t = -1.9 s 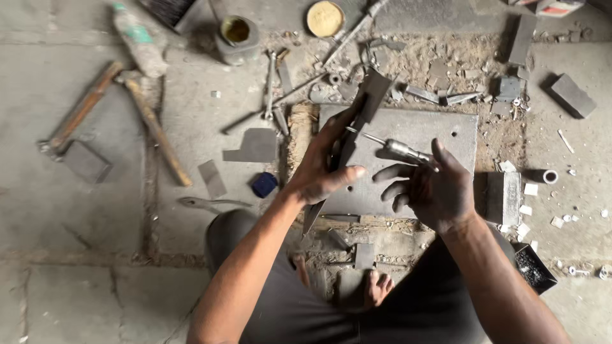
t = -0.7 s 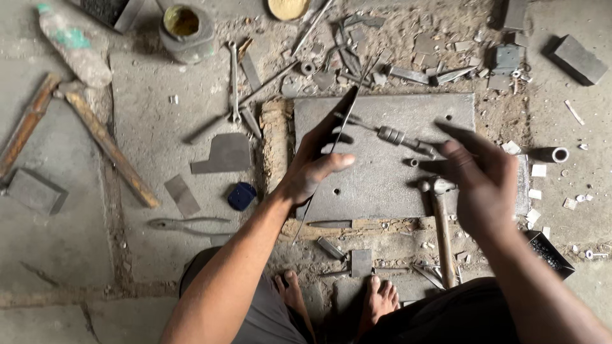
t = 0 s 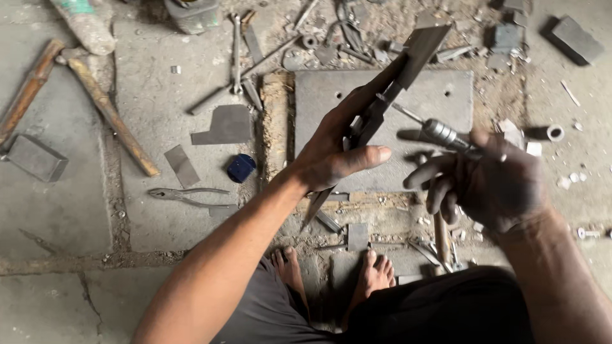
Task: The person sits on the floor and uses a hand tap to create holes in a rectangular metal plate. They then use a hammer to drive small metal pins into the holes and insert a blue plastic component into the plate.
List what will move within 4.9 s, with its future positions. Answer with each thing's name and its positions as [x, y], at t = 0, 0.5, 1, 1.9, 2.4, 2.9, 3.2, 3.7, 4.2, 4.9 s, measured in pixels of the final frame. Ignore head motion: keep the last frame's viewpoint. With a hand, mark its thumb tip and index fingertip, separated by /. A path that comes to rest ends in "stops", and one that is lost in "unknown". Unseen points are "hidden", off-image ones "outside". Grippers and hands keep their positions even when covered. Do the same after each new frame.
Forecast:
rectangular metal plate: [371, 122] [358, 136] [368, 150] [362, 145] [359, 142] [358, 142] [365, 144] [361, 137] [371, 139] [413, 169]
T-handle tap wrench: [443, 135] [439, 193] [431, 228] [439, 168] [427, 167] [435, 164] [430, 176] [434, 163] [430, 167] [437, 197]
left hand: [378, 151]/[379, 76] [367, 177]/[378, 81] [366, 192]/[377, 96] [366, 181]/[370, 92] [365, 183]/[375, 99] [362, 187]/[373, 101] [370, 182]/[379, 97] [366, 182]/[375, 91] [392, 184]/[379, 92] [403, 223]/[415, 122]
right hand: [472, 135]/[423, 130] [513, 198]/[449, 184] [449, 197]/[428, 163] [469, 180]/[479, 152] [462, 183]/[478, 133] [480, 162]/[490, 131] [466, 174]/[469, 158] [488, 168]/[486, 151] [469, 173]/[473, 150] [435, 202]/[455, 178]

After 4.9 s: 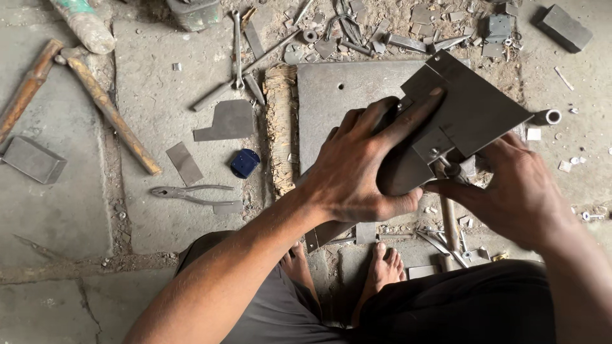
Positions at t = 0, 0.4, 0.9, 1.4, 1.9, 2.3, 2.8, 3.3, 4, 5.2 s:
rectangular metal plate: [426, 143] [426, 142] [427, 147] [423, 150] [409, 149] [379, 151] [322, 157] [356, 139] [353, 140] [358, 151]
T-handle tap wrench: [451, 170] [447, 172] [455, 176] [448, 178] [490, 161] [474, 208] [489, 207] stops
ball-peen hammer with wooden handle: [447, 208] [447, 208] [447, 208] [447, 208] [447, 208] [447, 208] [447, 208] [447, 208] [416, 130] [363, 119]
left hand: [417, 199]/[425, 95] [416, 206]/[426, 99] [414, 206]/[429, 102] [410, 205]/[425, 104] [406, 185]/[400, 86] [324, 168]/[289, 97] [298, 166]/[257, 113] [354, 155]/[312, 116] [339, 167]/[319, 105] [347, 161]/[325, 100]
right hand: [444, 184]/[461, 160] [441, 192]/[446, 167] [451, 205]/[461, 152] [454, 192]/[454, 169] [470, 182]/[478, 160] [455, 209]/[472, 192] [334, 203]/[323, 182] [389, 221]/[392, 211] [403, 168]/[416, 139] [376, 153]/[379, 126]

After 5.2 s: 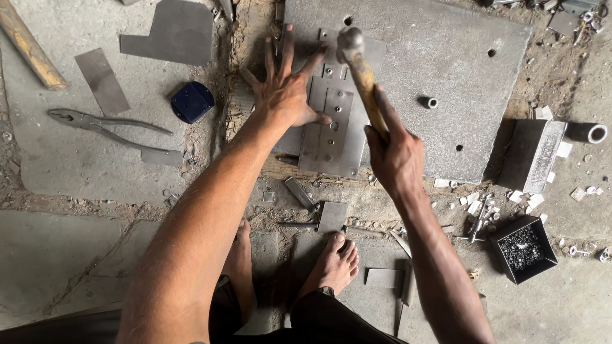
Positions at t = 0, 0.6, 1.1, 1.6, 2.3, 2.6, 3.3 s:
ball-peen hammer with wooden handle: [365, 84] [398, 153] [430, 188] stops
blue plastic component: [191, 101] [191, 101] [194, 100] [174, 68] [335, 109] [330, 110] [330, 110]
left hand: [333, 129]/[324, 40] [336, 138]/[322, 44] [228, 106]/[214, 72] [166, 53]/[170, 44] [339, 104]/[343, 73] [321, 32]/outside [346, 63]/[339, 32]
right hand: [370, 128]/[383, 94] [401, 182]/[416, 163] [412, 197]/[420, 187] [342, 182]/[335, 183] [395, 199]/[400, 188] [412, 162]/[414, 153] outside

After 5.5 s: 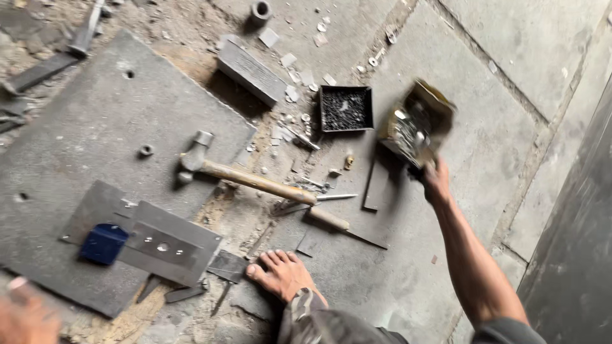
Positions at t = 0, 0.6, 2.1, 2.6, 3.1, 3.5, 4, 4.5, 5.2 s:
blue plastic component: [104, 244] [104, 244] [104, 244] [104, 244] [110, 236] [127, 213] stops
yellow cardboard box of screws: [417, 124] [401, 118] stops
left hand: [200, 265]/[192, 253] [260, 285]/[248, 276] [159, 309]/[128, 307] [59, 295]/[0, 305] [167, 212]/[107, 201] [177, 200]/[127, 186] stops
right hand: [419, 153]/[414, 141] [391, 120]/[395, 115] [381, 117]/[383, 111] [430, 107]/[422, 104] [280, 137]/[278, 136] [205, 160]/[205, 161] [162, 176]/[154, 174] [164, 173]/[162, 169] [165, 177]/[158, 172]

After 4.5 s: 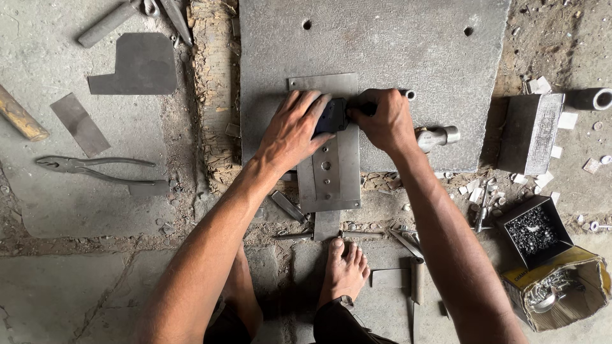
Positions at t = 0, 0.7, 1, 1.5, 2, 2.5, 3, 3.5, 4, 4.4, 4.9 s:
left hand: [336, 136]/[330, 89] [338, 135]/[331, 87] [337, 136]/[331, 89] [335, 135]/[330, 89] [336, 135]/[330, 90] [332, 136]/[319, 72] [329, 134]/[315, 74] [333, 138]/[321, 73] [336, 135]/[326, 84] stops
right hand: [351, 108]/[351, 102] [349, 111]/[349, 102] [349, 110]/[351, 103] [350, 113]/[355, 110] [350, 111]/[352, 103] [349, 111]/[350, 103] [348, 109]/[350, 100] [360, 113]/[355, 102] [391, 129]/[389, 123] [381, 131]/[381, 129] [354, 126]/[355, 120]

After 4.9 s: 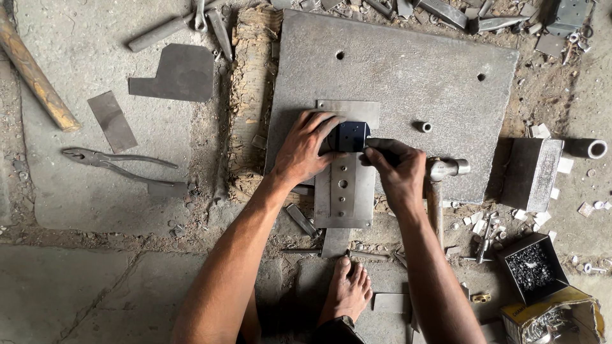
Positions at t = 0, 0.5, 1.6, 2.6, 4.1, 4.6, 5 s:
blue plastic component: [352, 137] [336, 139] [334, 138] [333, 138] [312, 121] [339, 127] [348, 124]
left hand: [351, 158]/[346, 112] [338, 154]/[342, 117] [340, 152]/[347, 112] [339, 151]/[346, 110] [289, 125]/[292, 120] [332, 130]/[328, 119] [340, 125]/[336, 112]
right hand: [367, 150]/[368, 144] [345, 147]/[340, 136] [348, 146]/[339, 133] [344, 141]/[341, 132] [358, 324]/[365, 303] [382, 202]/[387, 193] [365, 136]/[367, 126]

